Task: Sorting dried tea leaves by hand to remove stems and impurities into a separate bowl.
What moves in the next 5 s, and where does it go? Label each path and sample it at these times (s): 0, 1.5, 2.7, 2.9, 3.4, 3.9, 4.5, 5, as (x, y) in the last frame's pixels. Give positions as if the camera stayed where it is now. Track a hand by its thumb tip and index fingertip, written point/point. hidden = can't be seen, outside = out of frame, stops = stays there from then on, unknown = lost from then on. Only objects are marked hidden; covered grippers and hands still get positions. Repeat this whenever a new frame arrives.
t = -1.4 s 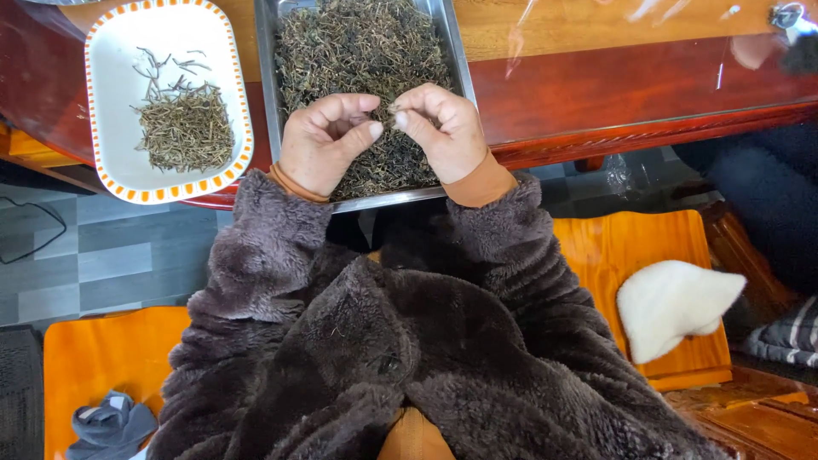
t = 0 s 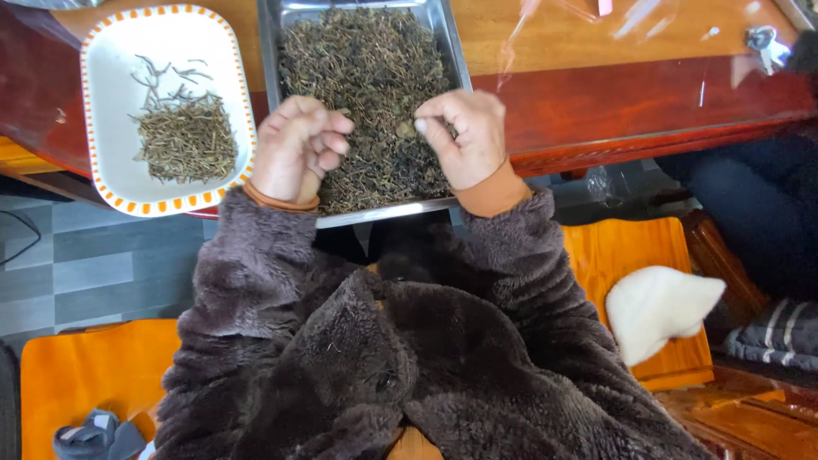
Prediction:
left hand: (322, 113)/(324, 117) (239, 212)/(200, 169) (341, 163)/(330, 135) (377, 139)/(372, 117) (368, 129)/(369, 133) (376, 134)/(376, 139) (361, 119)/(370, 126) (370, 128)/(373, 123)
right hand: (419, 117)/(413, 120) (373, 159)/(332, 134) (392, 113)/(383, 99) (389, 121)/(379, 104) (376, 139)/(373, 110) (371, 145)/(370, 110) (376, 136)/(378, 135) (374, 135)/(372, 128)

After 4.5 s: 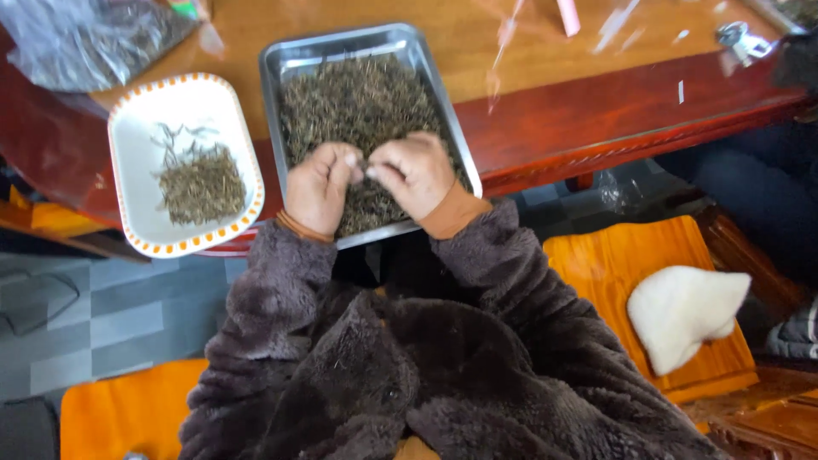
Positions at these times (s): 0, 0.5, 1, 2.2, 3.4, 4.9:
left hand: (352, 154)/(361, 160) (362, 161)/(364, 157) (361, 166)/(365, 163) (349, 166)/(351, 166) (351, 174)/(356, 179) (346, 169)/(350, 186)
right hand: (369, 168)/(370, 167) (365, 167)/(363, 161) (367, 170)/(366, 167) (378, 151)/(387, 174) (357, 185)/(362, 179) (357, 177)/(349, 171)

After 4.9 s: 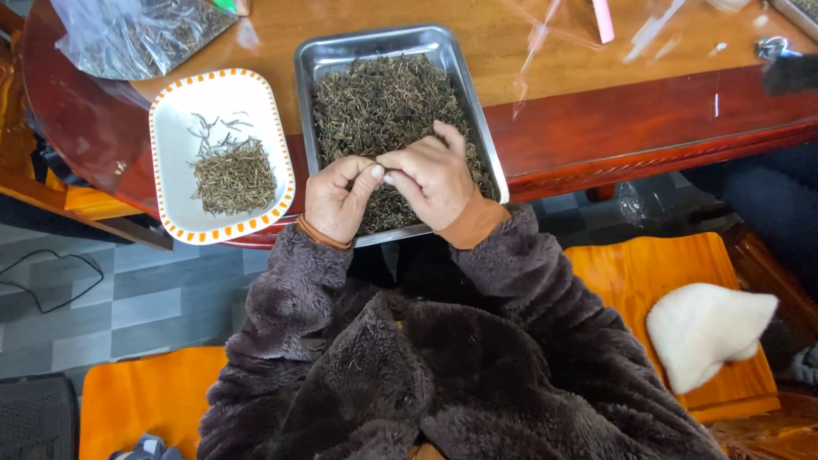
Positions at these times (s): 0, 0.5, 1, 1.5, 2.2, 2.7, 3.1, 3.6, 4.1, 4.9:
left hand: (379, 164)/(381, 181) (361, 156)/(359, 166) (330, 141)/(320, 147) (358, 149)/(358, 152) (373, 163)/(370, 156) (394, 185)/(393, 191) (406, 194)/(403, 186) (374, 176)/(375, 184) (372, 173)/(370, 176) (396, 179)/(392, 164)
right hand: (389, 172)/(381, 166) (413, 143)/(417, 142) (397, 122)/(402, 128) (375, 159)/(379, 158) (386, 158)/(393, 171) (432, 162)/(420, 151) (425, 165)/(421, 156) (454, 142)/(448, 141) (424, 148)/(419, 151) (400, 161)/(401, 168)

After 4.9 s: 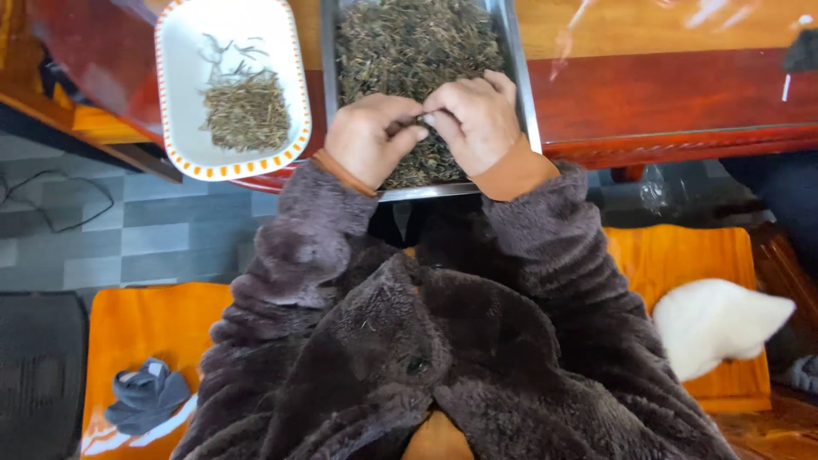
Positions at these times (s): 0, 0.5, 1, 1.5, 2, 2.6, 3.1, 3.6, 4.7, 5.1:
thin dried tea stem: (421, 119) (422, 117) (364, 83) hidden hidden hidden hidden hidden hidden hidden
left hand: (424, 129)/(422, 112) (414, 119)/(415, 117) (353, 90)/(355, 91) (223, 86)/(230, 86) (299, 71)/(312, 70) (391, 107)/(395, 98) (398, 107)/(398, 91) (401, 126)/(405, 117) (413, 118)/(408, 107) (420, 97)/(416, 106)
right hand: (431, 109)/(431, 117) (428, 119)/(431, 116) (476, 99)/(477, 93) (481, 112)/(485, 103) (467, 118)/(469, 109) (455, 52)/(479, 78) (439, 89)/(434, 92) (434, 124)/(431, 105) (442, 102)/(445, 89) (443, 96)/(449, 81)

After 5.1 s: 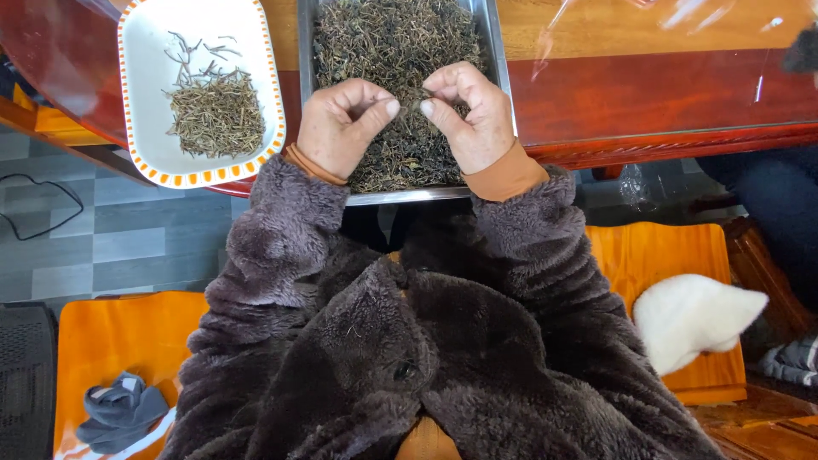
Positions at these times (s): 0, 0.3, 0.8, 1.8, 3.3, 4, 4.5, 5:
left hand: (398, 102)/(394, 111) (393, 102)/(391, 109) (392, 94)/(385, 80) (410, 51)/(427, 63) (396, 93)/(391, 94) (414, 106)/(407, 104) (414, 109)/(405, 101) (414, 111)/(410, 113)
right hand: (422, 101)/(427, 86) (423, 98)/(423, 86) (420, 93)/(428, 101) (447, 115)/(451, 109) (472, 114)/(473, 126) (436, 109)/(430, 108) (413, 121)/(413, 118) (423, 126)/(430, 125)

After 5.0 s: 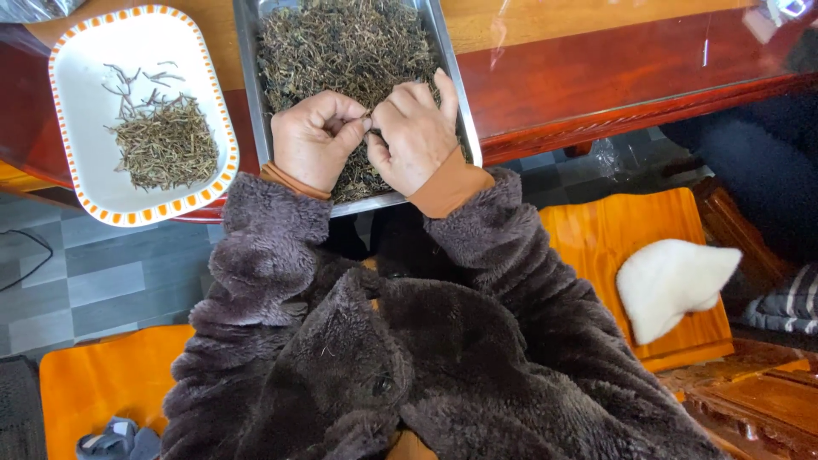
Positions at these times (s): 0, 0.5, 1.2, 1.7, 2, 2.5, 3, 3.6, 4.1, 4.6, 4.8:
white bowl with orange-striped rim: (143, 115) (143, 115) (143, 115) (143, 115) (143, 115) (143, 115) (143, 115) (151, 117) (178, 128) (167, 127) (167, 127)
left hand: (367, 118)/(363, 121) (336, 98)/(333, 78) (372, 126)/(370, 125) (342, 111)/(342, 117) (315, 109)/(316, 106) (264, 98)/(279, 92) (163, 104)/(138, 77) (129, 175)/(72, 151) (149, 202)/(110, 161) (333, 150)/(325, 137) (332, 146)/(326, 150)
right hand: (379, 132)/(386, 130) (383, 116)/(376, 112) (380, 118)/(379, 108) (413, 110)/(409, 112) (388, 135)/(379, 124) (398, 127)/(389, 119) (447, 116)/(444, 106) (452, 131)/(460, 84) (449, 124)/(455, 77) stops

